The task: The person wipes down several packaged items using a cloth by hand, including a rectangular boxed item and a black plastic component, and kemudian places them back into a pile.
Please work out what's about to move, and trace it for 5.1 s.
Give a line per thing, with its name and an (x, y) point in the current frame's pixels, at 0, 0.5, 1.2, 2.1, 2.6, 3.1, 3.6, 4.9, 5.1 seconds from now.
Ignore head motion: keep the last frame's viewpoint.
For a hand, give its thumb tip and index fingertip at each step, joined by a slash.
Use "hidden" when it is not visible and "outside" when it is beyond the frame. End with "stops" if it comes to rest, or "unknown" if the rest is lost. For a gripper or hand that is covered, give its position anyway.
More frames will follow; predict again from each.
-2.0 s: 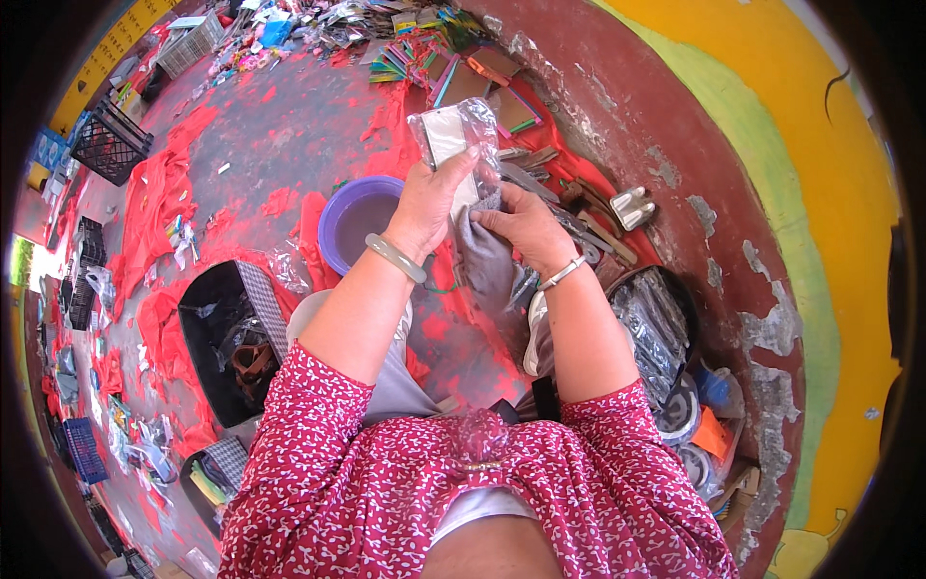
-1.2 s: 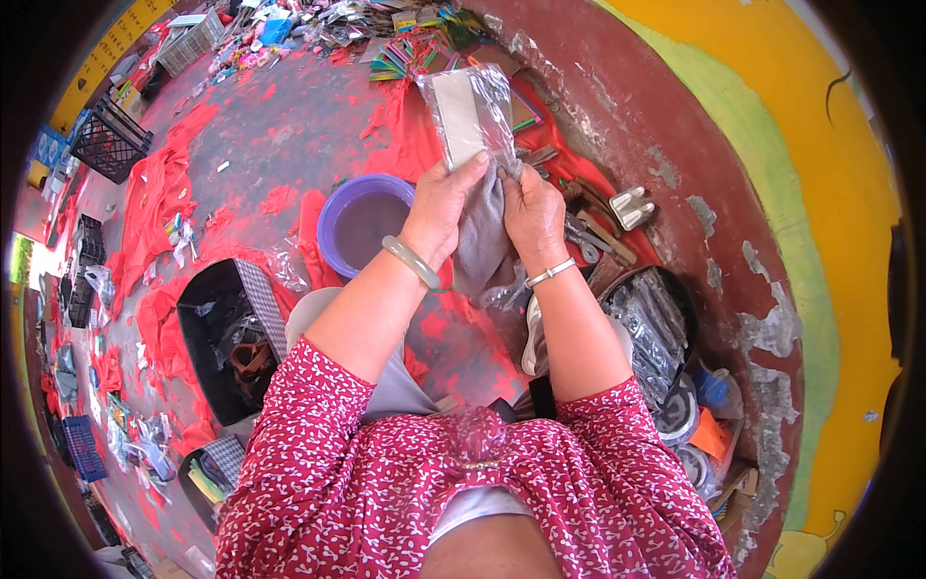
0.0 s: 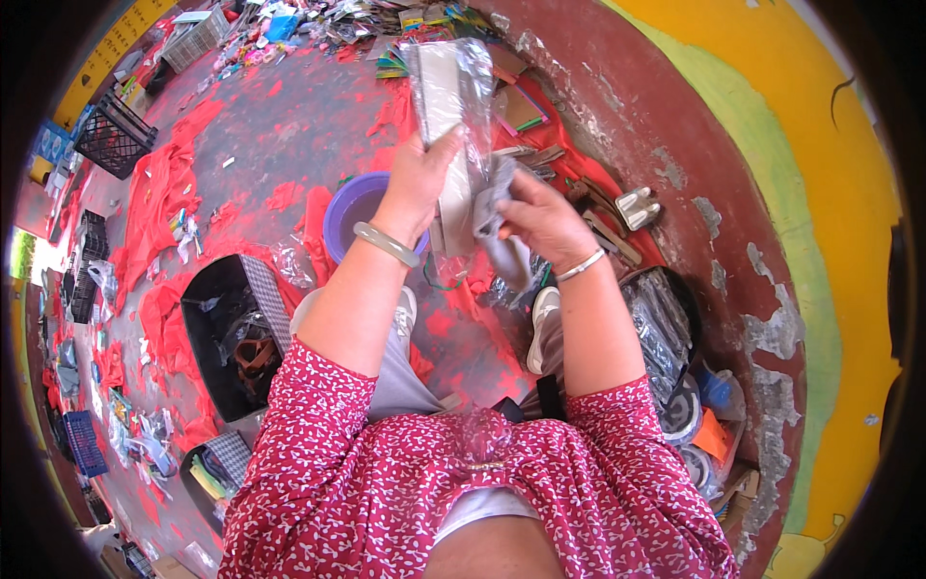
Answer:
beige belt in clear plastic wrapper: (451, 145) (446, 128) (356, 143) (414, 148) (343, 141) (460, 114) (603, 158) (680, 399) (643, 398)
grey wiping cloth: (499, 224) (477, 244) (567, 218) (495, 184) (539, 225) (510, 245) (533, 211) (485, 206) (490, 213)
left hand: (458, 129)/(466, 129) (451, 122)/(461, 118) (322, 107)/(337, 102) (403, 115)/(410, 108) (314, 113)/(328, 108) (458, 121)/(473, 117) (495, 169)/(483, 130) (476, 171)/(491, 168) (484, 179)/(499, 178)
right hand: (500, 202)/(489, 169) (481, 194)/(497, 187) (584, 168)/(574, 179) (477, 187)/(495, 182) (550, 162)/(549, 180) (495, 211)/(508, 173) (576, 158)/(562, 155) (684, 398)/(676, 398) (645, 395)/(634, 396)

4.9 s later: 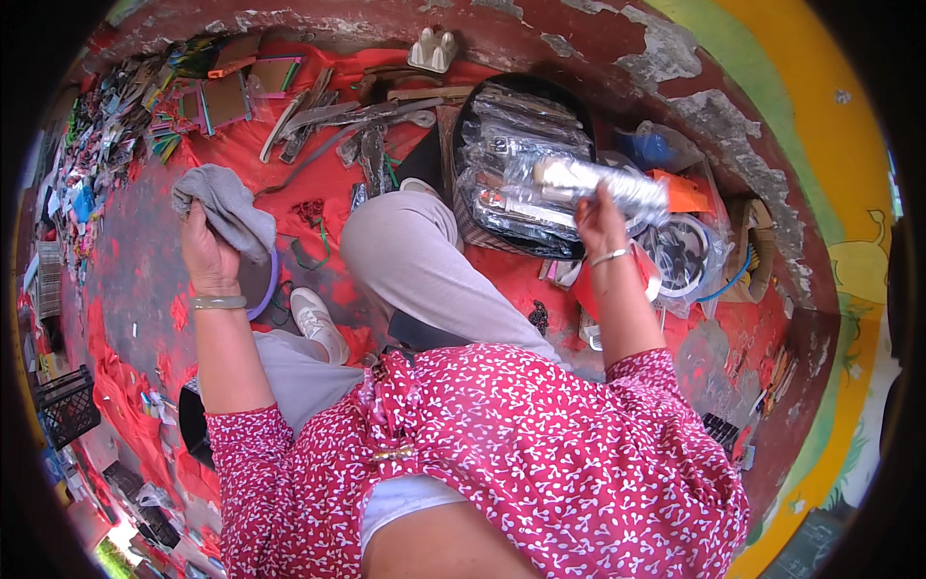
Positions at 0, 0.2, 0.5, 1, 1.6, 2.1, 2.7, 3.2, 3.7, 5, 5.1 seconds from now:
beige belt in clear plastic wrapper: (596, 185) (564, 209) (535, 203) (524, 206) (530, 202) (482, 216) hidden hidden hidden hidden hidden
grey wiping cloth: (227, 207) (241, 204) (248, 204) (257, 205) (244, 206) (229, 220) (286, 269) (299, 274) (344, 189) (303, 237) (310, 251)
black and grey belt with ring buckle: (326, 149) (326, 149) (326, 149) (326, 149) (326, 149) (326, 149) (326, 149) (326, 149) (334, 160) (228, 91) (201, 70)
left hand: (194, 196)/(205, 179) (211, 190)/(223, 175) (222, 187)/(236, 172) (235, 187)/(249, 176) (222, 190)/(234, 177) (219, 211)/(234, 202) (259, 276)/(259, 268) (273, 264)/(268, 234) (270, 183)/(275, 185) (153, 87)/(173, 78) (112, 84)/(135, 68)
right hand: (602, 181)/(594, 186) (566, 204)/(557, 212) (547, 215)/(536, 223) (524, 211)/(549, 197) (488, 206)/(500, 168) (389, 148)/(384, 123) (309, 269)/(292, 232) (304, 252)/(295, 256) (370, 127)/(368, 141) (296, 209)/(289, 230) (288, 221)/(278, 236)

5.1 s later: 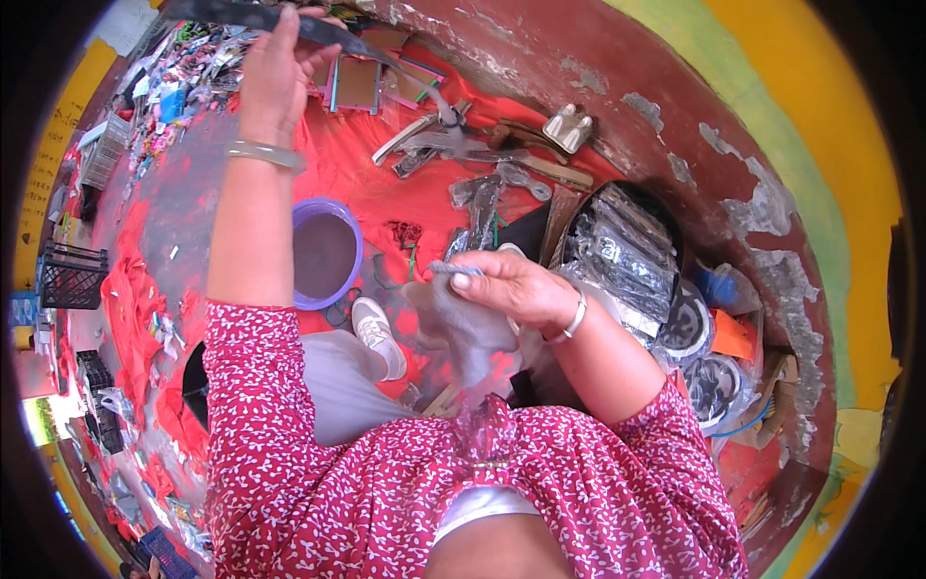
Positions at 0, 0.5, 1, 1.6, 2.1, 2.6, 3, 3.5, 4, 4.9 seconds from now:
grey wiping cloth: (466, 318) (450, 311) (589, 218) (397, 228) (483, 184) (491, 187) (473, 202) (519, 169) (475, 205) (541, 169)
black and grey belt with ring buckle: (369, 52) (279, 121) (276, 156) (384, 106) (459, 113) (421, 168) (434, 191) (460, 158) (446, 192) (493, 179)
left hand: (289, 13)/(320, 12) (216, 107)/(250, 98) (180, 151)/(210, 131) (208, 82)/(250, 62) (389, 203)/(399, 176) (381, 181)/(394, 174) (408, 186)/(420, 180) (369, 248)/(388, 236) (424, 184)/(428, 163) (374, 294)/(381, 275)
right hand: (457, 283)/(433, 286) (502, 315)/(449, 275) (657, 182)/(610, 147) (377, 185)/(404, 174) (495, 99)/(472, 113) (463, 122)/(448, 120) (430, 130)/(427, 134) (547, 89)/(519, 104) (452, 127)/(442, 120) (566, 89)/(535, 97)

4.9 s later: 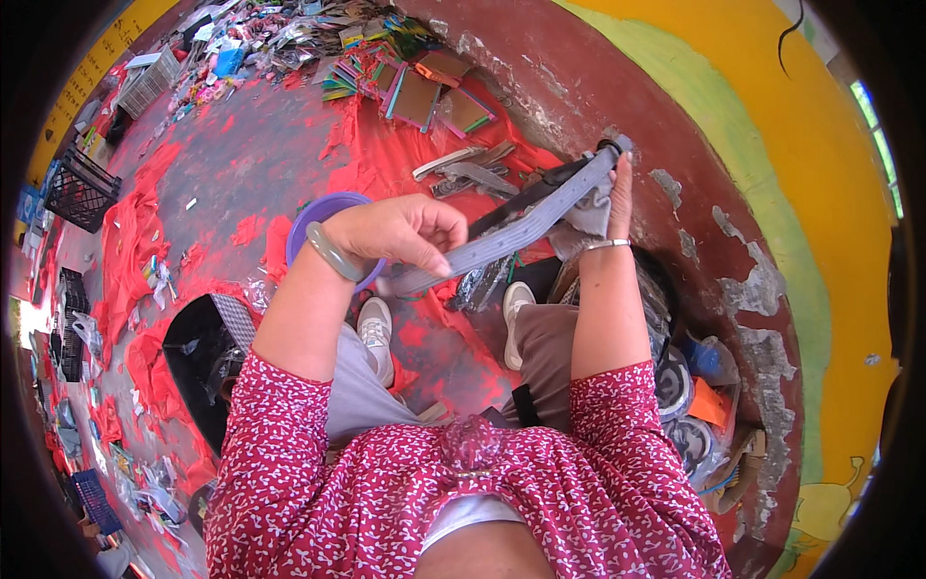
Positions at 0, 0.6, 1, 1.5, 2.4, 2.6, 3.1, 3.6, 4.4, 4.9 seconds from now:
grey wiping cloth: (586, 214) (551, 218) (567, 226) (538, 241) (494, 198) (477, 195) (497, 184) (494, 203) (486, 197) (473, 191)
black and grey belt with ring buckle: (538, 214) (511, 192) (540, 178) (510, 214) (464, 142) (459, 139) (461, 143) (458, 146) (471, 130) (461, 112)
left hand: (445, 275)/(452, 262) (491, 224)/(483, 230) (468, 245)/(464, 240) (520, 191)/(530, 175) (459, 117)/(475, 111) (446, 112)/(464, 107) (459, 149)/(457, 119) (451, 122)/(454, 117) (481, 135)/(500, 140) (471, 121)/(492, 120)
right hand: (622, 154)/(595, 154) (602, 146)/(558, 148) (625, 153)/(579, 153) (539, 144)/(522, 172) (524, 189)/(516, 131) (498, 190)/(495, 143) (512, 182)/(504, 156) (514, 178)/(502, 158) (493, 167)/(481, 161) (485, 153)/(464, 154)

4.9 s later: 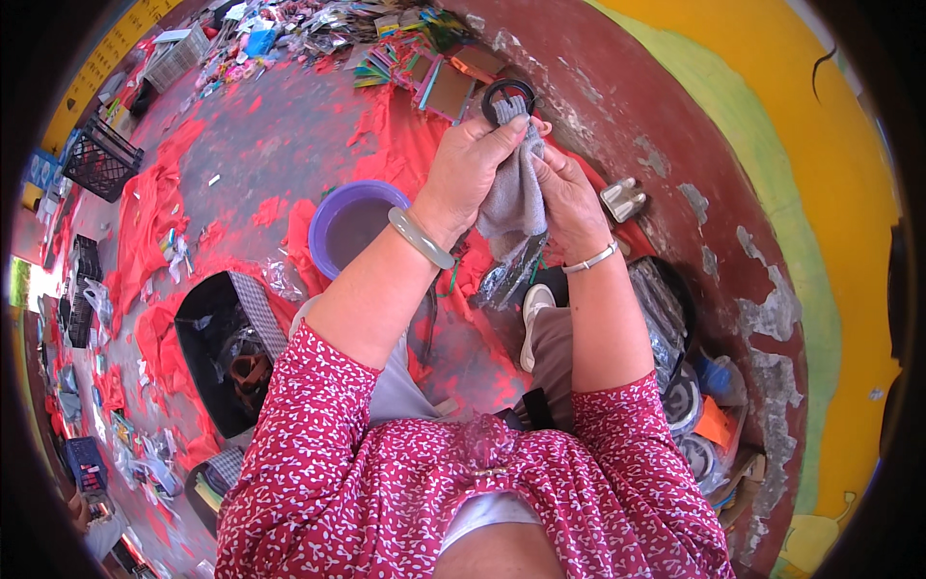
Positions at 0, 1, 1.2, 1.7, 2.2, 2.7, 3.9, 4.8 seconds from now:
grey wiping cloth: (514, 191) (519, 200) (521, 217) (521, 216) (516, 203) (519, 226) (523, 208) (522, 313)
black and grey belt with ring buckle: (508, 110) (505, 111) (506, 134) (530, 120) (493, 135) (463, 131) (521, 144) (458, 185)
left hand: (519, 121)/(538, 122) (513, 117)/(532, 121) (501, 103)/(525, 116) (534, 127)/(549, 142) (480, 95)/(503, 108) (400, 52)/(428, 62) (515, 123)/(539, 145) (391, 83)/(418, 79)
right hand: (529, 154)/(507, 153) (524, 152)/(504, 155) (533, 161)/(507, 173) (530, 161)/(518, 151) (501, 169)/(501, 174) (501, 202)/(508, 213) (523, 159)/(512, 161) (508, 284)/(508, 306)

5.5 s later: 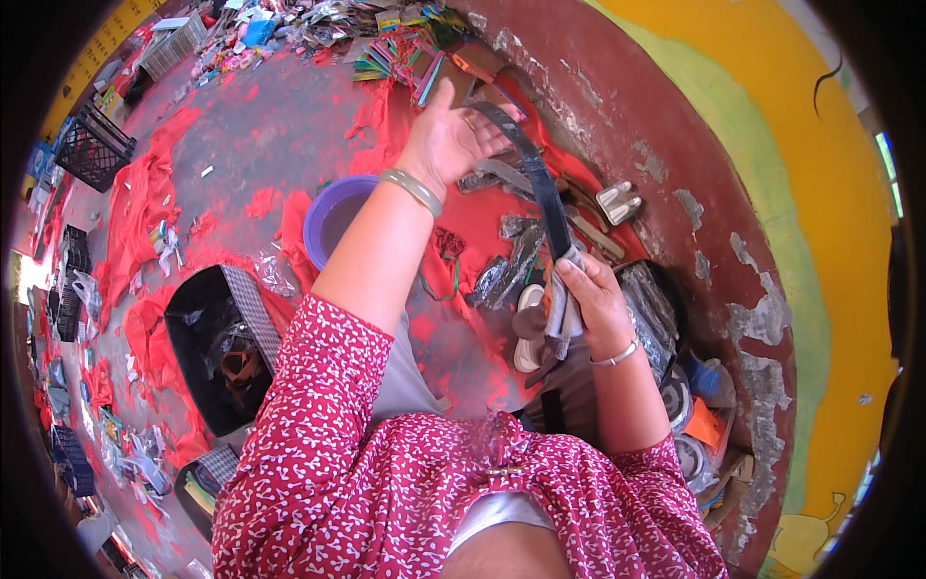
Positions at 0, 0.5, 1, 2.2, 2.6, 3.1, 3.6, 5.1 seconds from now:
grey wiping cloth: (563, 304) (537, 295) (533, 290) (505, 256) (542, 351) (640, 427) (642, 212) (497, 246)
black and grey belt with ring buckle: (538, 174) (525, 161) (522, 160) (481, 159) (477, 198) (396, 137) (473, 155) (383, 164)
left hand: (449, 81)/(506, 105) (514, 120)/(525, 96) (513, 108)/(521, 94) (456, 82)/(475, 93) (405, 80)/(421, 82) (320, 105)/(333, 97) (437, 74)/(507, 114) (487, 215)/(491, 206)
right hand: (561, 264)/(553, 279) (537, 253)/(530, 261) (531, 258)/(524, 267) (498, 221)/(494, 238) (534, 323)/(530, 340) (647, 393)/(634, 412) (705, 205)/(684, 182) (497, 199)/(488, 212)

